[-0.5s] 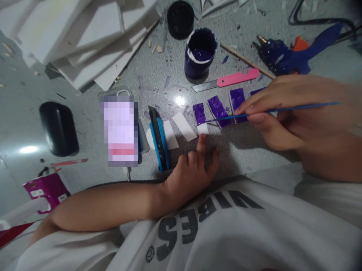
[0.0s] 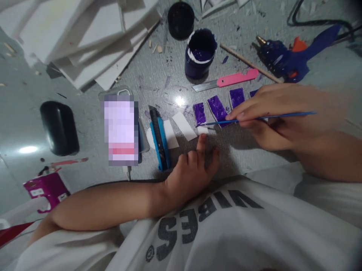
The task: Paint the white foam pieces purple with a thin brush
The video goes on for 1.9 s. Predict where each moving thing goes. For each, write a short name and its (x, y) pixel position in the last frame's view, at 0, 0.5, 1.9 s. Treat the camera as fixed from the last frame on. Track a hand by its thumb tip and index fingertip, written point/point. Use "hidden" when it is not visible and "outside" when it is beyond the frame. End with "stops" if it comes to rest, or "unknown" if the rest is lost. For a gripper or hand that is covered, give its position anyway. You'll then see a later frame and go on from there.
thin blue paintbrush: (257, 117) (267, 112) (280, 103)
right hand: (231, 123)/(228, 122) (234, 116)/(233, 120) (243, 109)/(237, 115)

